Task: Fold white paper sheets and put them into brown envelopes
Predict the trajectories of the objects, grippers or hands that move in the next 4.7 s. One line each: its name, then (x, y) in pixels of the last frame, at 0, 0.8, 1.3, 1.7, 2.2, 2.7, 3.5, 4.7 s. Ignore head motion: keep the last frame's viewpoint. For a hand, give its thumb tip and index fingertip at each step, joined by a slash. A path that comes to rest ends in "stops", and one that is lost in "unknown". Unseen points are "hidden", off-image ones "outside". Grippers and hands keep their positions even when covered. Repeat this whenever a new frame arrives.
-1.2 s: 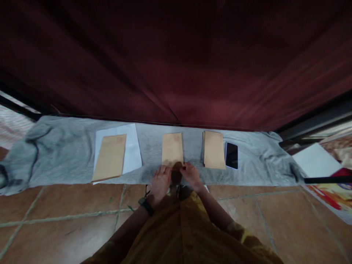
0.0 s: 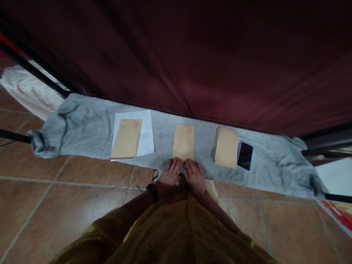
brown paper envelope: (184, 142) (184, 142) (184, 142) (184, 141) (184, 141) (185, 138) (188, 130) (186, 142)
left hand: (180, 176)/(182, 162) (178, 174)/(179, 162) (175, 159)/(174, 150) (177, 157)/(175, 157) (181, 158)/(178, 157) (186, 154)/(184, 154) (192, 154)/(191, 154) (181, 158)/(179, 152)
right hand: (186, 171)/(184, 161) (181, 173)/(181, 162) (182, 172)/(181, 161) (182, 170)/(180, 160) (183, 170)/(180, 160) (188, 160)/(185, 157) (196, 151)/(196, 152) (187, 166)/(183, 159)

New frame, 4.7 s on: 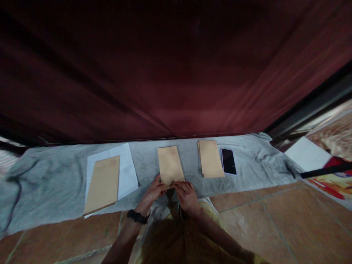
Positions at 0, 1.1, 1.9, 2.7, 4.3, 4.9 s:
brown paper envelope: (171, 166) (169, 166) (170, 167) (170, 166) (181, 160) (176, 164)
left hand: (169, 186)/(167, 178) (175, 203)/(172, 187) (174, 205)/(172, 188) (166, 191)/(165, 188) (175, 180)/(174, 178) (178, 186)/(176, 181)
right hand: (178, 192)/(172, 186) (177, 197)/(173, 188) (177, 199)/(174, 188) (180, 197)/(179, 186) (190, 174)/(186, 175) (192, 176)/(190, 178)

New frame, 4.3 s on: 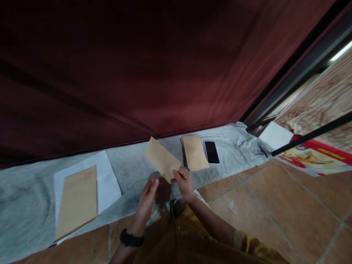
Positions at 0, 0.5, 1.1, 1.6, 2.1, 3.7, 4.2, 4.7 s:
brown paper envelope: (163, 159) (158, 164) (161, 168) (162, 166) stops
left hand: (158, 180)/(159, 178) (163, 186)/(161, 181) (157, 187)/(153, 181) (164, 178)/(165, 168) (168, 162)/(165, 153) (174, 200)/(176, 185) (175, 202)/(175, 188) (171, 200)/(170, 186)
right hand: (173, 172)/(170, 173) (176, 173)/(175, 175) (173, 182)/(173, 180) (177, 181)/(176, 176) (177, 181)/(175, 174) (180, 180)/(178, 180) (179, 181)/(179, 180) unknown

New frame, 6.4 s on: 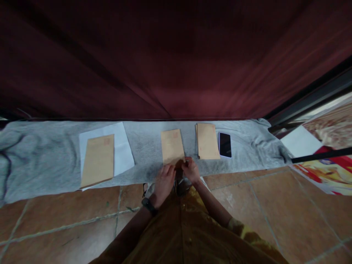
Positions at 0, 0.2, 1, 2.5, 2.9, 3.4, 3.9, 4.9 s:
left hand: (173, 173)/(175, 167) (175, 180)/(179, 169) (175, 181)/(177, 169) (171, 178)/(174, 167) (169, 179)/(171, 169) (170, 178)/(169, 169) (166, 167)/(162, 166) (169, 166)/(166, 168)

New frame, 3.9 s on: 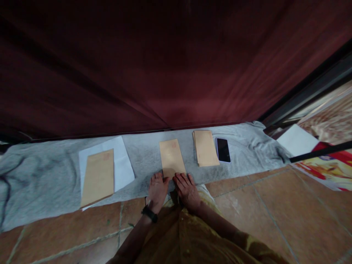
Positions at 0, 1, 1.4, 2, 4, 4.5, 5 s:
left hand: (166, 178)/(162, 177) (170, 176)/(167, 179) (170, 176)/(167, 180) (168, 177)/(167, 181) (173, 176)/(173, 174) (172, 175)/(171, 174) (179, 187)/(182, 176)
right hand: (177, 188)/(173, 179) (180, 188)/(175, 178) (178, 188)/(175, 176) (182, 187)/(179, 176) (184, 172)/(185, 173) stops

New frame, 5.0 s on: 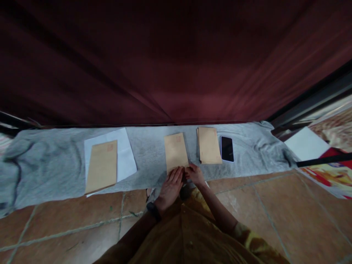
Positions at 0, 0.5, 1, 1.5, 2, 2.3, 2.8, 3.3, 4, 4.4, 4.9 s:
left hand: (180, 183)/(183, 172) (178, 186)/(180, 172) (175, 186)/(178, 173) (174, 184)/(176, 174) (174, 185)/(179, 173) (175, 184)/(178, 174) (173, 185)/(178, 176) (173, 186)/(174, 174) (173, 185)/(178, 173) (174, 185)/(177, 172) (171, 185)/(177, 173)
right hand: (185, 168)/(186, 171) (187, 171)/(186, 166) (182, 184)/(177, 174) (178, 183)/(177, 173) (180, 182)/(179, 172) (180, 183)/(178, 173) (179, 183)/(177, 173) (184, 183)/(181, 173) (179, 183)/(178, 171) (183, 182)/(181, 171) (178, 184)/(177, 172)

